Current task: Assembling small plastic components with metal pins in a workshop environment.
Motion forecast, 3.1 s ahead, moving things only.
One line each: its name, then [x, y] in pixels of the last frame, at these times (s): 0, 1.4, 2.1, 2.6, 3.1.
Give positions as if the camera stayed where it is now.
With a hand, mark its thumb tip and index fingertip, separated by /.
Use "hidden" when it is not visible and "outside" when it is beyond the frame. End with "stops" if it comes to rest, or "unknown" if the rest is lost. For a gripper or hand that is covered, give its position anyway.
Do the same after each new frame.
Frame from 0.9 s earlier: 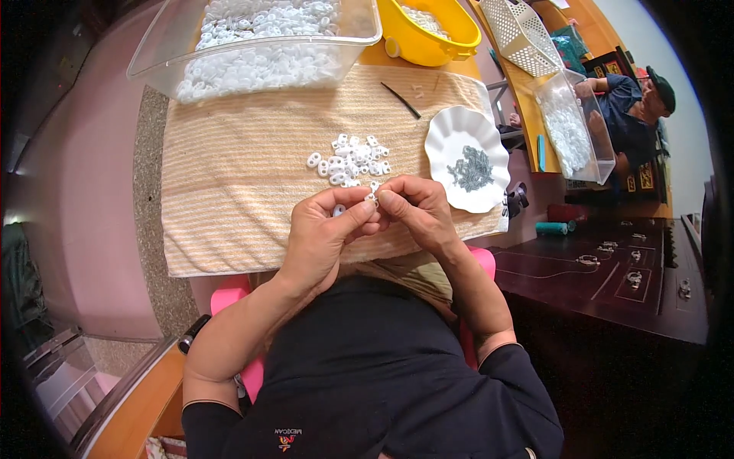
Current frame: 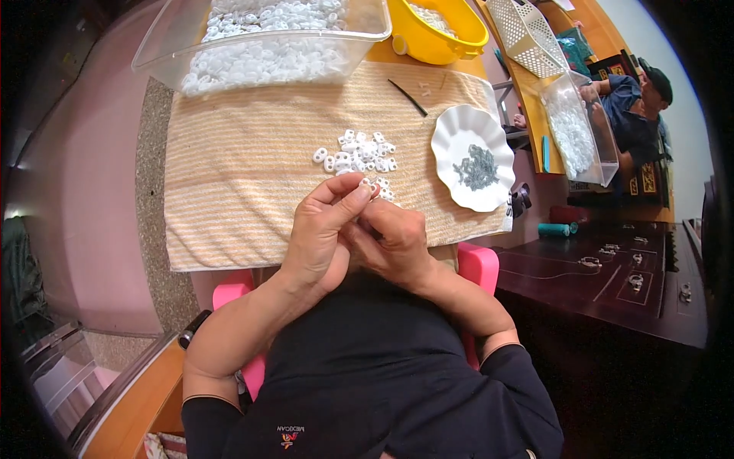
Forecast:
small white plastic piece: [366, 185] [356, 177] [349, 174] [352, 175] hidden
small white plastic piece: hidden [357, 221] [377, 197] stops
left hand: [362, 191]/[362, 179] [350, 182]/[349, 172] stops
right hand: [347, 226]/[354, 216] [362, 227]/[355, 214] [381, 205]/[376, 186] [383, 206]/[384, 198] [384, 206]/[392, 196]

